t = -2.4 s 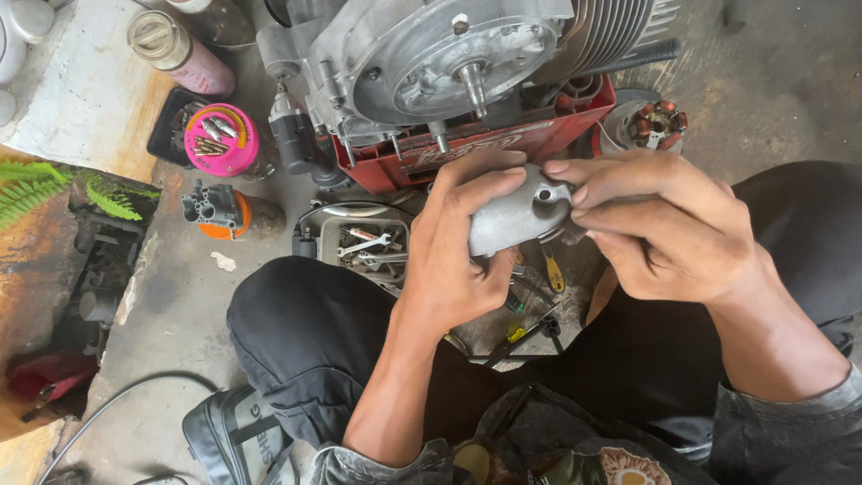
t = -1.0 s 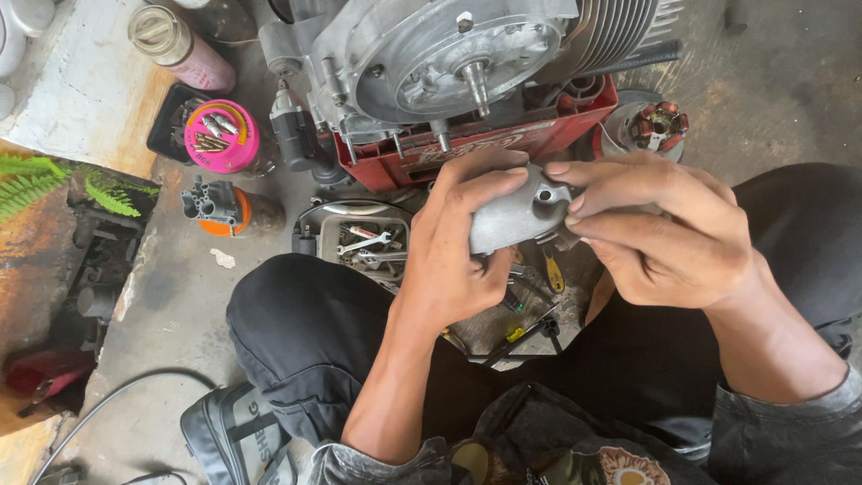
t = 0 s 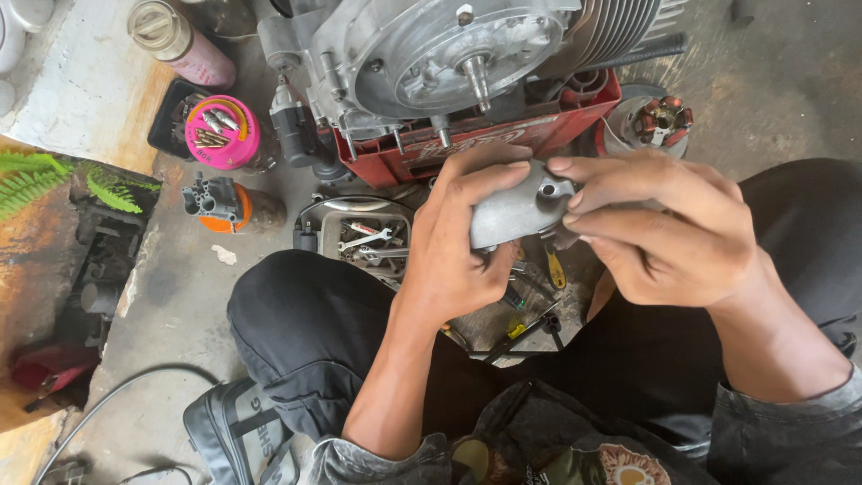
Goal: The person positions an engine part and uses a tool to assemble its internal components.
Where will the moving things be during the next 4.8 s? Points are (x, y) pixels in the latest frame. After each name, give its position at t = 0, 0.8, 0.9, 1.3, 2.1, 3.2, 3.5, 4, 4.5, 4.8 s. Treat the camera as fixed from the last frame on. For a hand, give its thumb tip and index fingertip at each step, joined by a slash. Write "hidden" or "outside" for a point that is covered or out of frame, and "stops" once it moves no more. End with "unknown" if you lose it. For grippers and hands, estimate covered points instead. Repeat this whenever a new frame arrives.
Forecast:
gray cast-metal engine housing: (521, 207) (521, 212) (522, 214) (519, 213) (518, 209) (526, 208) (529, 220) (533, 221) (528, 216) (529, 214)
left hand: (495, 235)/(520, 170) (497, 232)/(519, 177) (500, 231)/(519, 178) (493, 234)/(517, 177) (494, 232)/(516, 173) (509, 238)/(519, 168) (519, 240)/(521, 189) (523, 241)/(523, 187) (507, 235)/(517, 180) (517, 228)/(519, 179)
right hand: (574, 210)/(576, 221) (582, 218)/(581, 225) (593, 224)/(587, 221) (566, 220)/(575, 230) (572, 213)/(572, 226) (598, 213)/(591, 207) (605, 228)/(602, 226) (609, 225)/(604, 226) (589, 218)/(590, 217) (579, 216)/(590, 219)

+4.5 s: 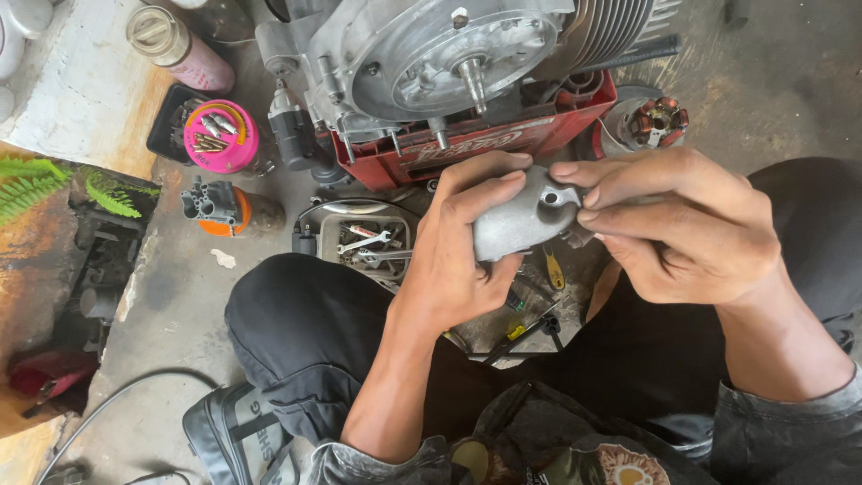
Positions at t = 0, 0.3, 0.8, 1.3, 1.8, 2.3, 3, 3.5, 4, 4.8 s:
gray cast-metal engine housing: (525, 216) (526, 214) (515, 204) (523, 207) (521, 209) (495, 192) (492, 182) (501, 185) stops
thin flat metal tool: hidden hidden hidden hidden hidden (585, 219) (559, 216) (568, 225) (576, 212) (576, 218)
left hand: (505, 236)/(514, 180) (515, 228)/(516, 179) (506, 226)/(501, 167) (506, 229)/(513, 173) (509, 229)/(511, 176) (507, 209)/(468, 163) (507, 202)/(467, 145) (515, 205)/(476, 147) stops
right hand: (586, 217)/(587, 217) (576, 215)/(587, 218) (572, 202)/(582, 209) (586, 187)/(585, 209) (581, 198)/(586, 207) (559, 228)/(577, 200) (538, 225)/(543, 191) (547, 211)/(541, 204) (551, 199)/(560, 191) (544, 208)/(561, 190)

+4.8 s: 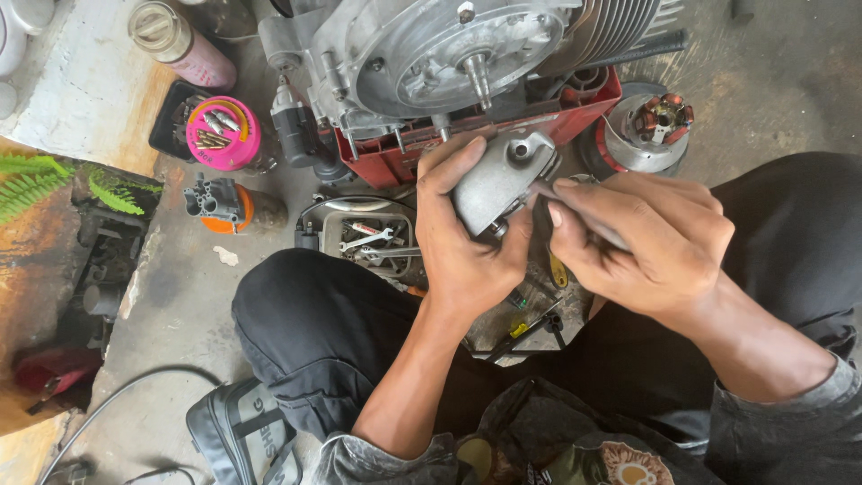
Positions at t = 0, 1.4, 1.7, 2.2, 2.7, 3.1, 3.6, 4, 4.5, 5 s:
thin flat metal tool: (583, 214) (568, 225) (562, 213) (558, 211) (552, 208) (555, 208) (561, 200) (564, 214) stops
left hand: (523, 197)/(478, 145) (523, 198)/(476, 151) (519, 201)/(469, 158) (528, 202)/(467, 160) (522, 195)/(462, 157) (526, 195)/(465, 158) (525, 193)/(467, 161) stops
right hand: (551, 204)/(568, 186) (546, 223)/(546, 203) (537, 219)/(553, 208) (532, 215)/(555, 221) (530, 209)/(559, 219) (531, 210)/(562, 219) (540, 200)/(569, 207) (531, 210)/(561, 219) stops

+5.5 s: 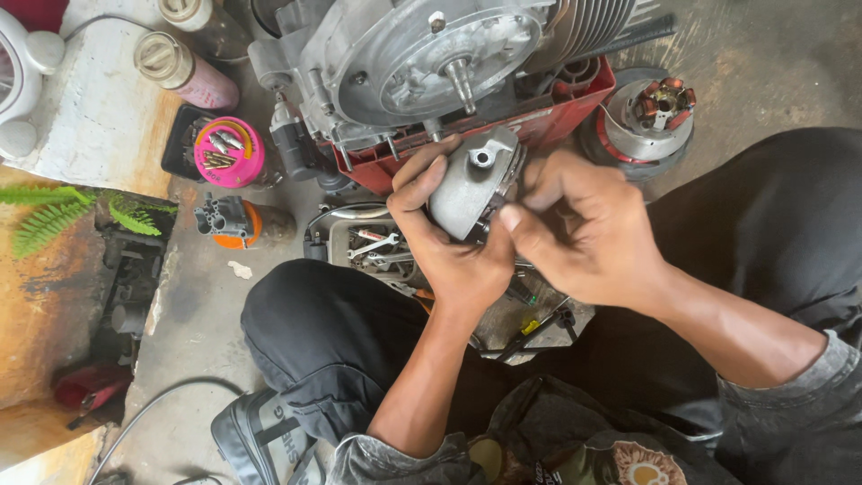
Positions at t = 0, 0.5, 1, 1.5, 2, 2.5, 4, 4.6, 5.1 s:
thin flat metal tool: (541, 216) (548, 203) (552, 197) (557, 198) (548, 188) (547, 189) (555, 186) stops
right hand: (508, 211)/(540, 218) (521, 195)/(552, 210) (530, 194)/(560, 207) (541, 199)/(549, 195) (527, 190)/(526, 170) (527, 184)/(532, 168) (520, 191)/(546, 171) (525, 192)/(545, 179) (532, 188)/(535, 168)

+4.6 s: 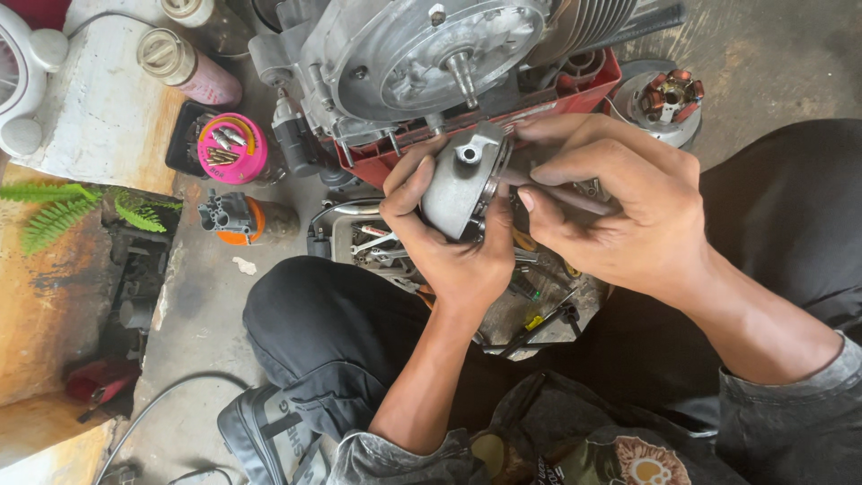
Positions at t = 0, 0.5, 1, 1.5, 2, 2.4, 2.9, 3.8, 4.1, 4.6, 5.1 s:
right hand: (524, 189)/(544, 177) (532, 185)/(534, 165) (526, 182)/(532, 195) (525, 189)/(540, 183) (517, 186)/(537, 183) (515, 189)/(535, 186) (520, 189)/(543, 179) (526, 185)/(550, 186) (529, 183)/(553, 188) (512, 197)/(533, 189) (514, 188)/(530, 175)

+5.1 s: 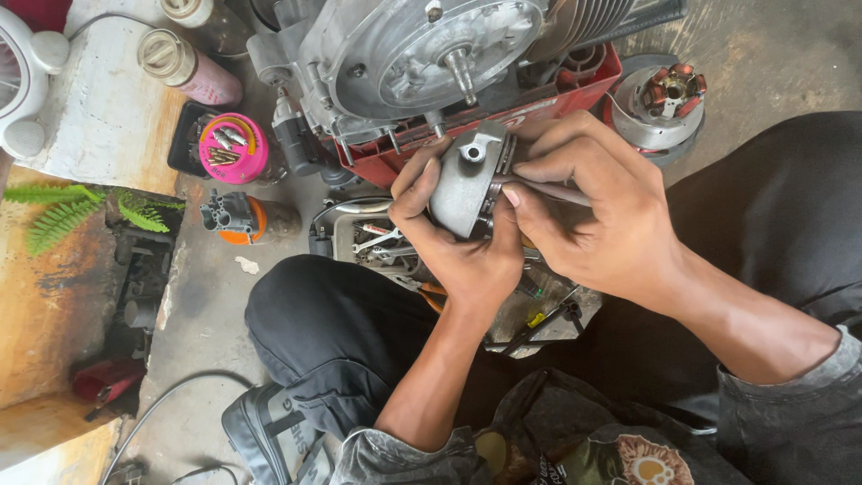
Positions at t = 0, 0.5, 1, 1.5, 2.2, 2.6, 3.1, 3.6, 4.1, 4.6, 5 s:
thin flat metal tool: (545, 190) (548, 189) (545, 191) (556, 180) (550, 178) (551, 176) (542, 174) (508, 181) (554, 181) (554, 187) (560, 186)
right hand: (512, 185)/(528, 171) (513, 189)/(529, 175) (511, 183)/(536, 180) (522, 187)/(534, 183) (522, 182)/(535, 185) (525, 178)/(529, 182) (515, 185)/(521, 158) (516, 188)/(517, 162) (526, 173)/(548, 176) (525, 175)/(550, 183) (530, 172)/(564, 184)

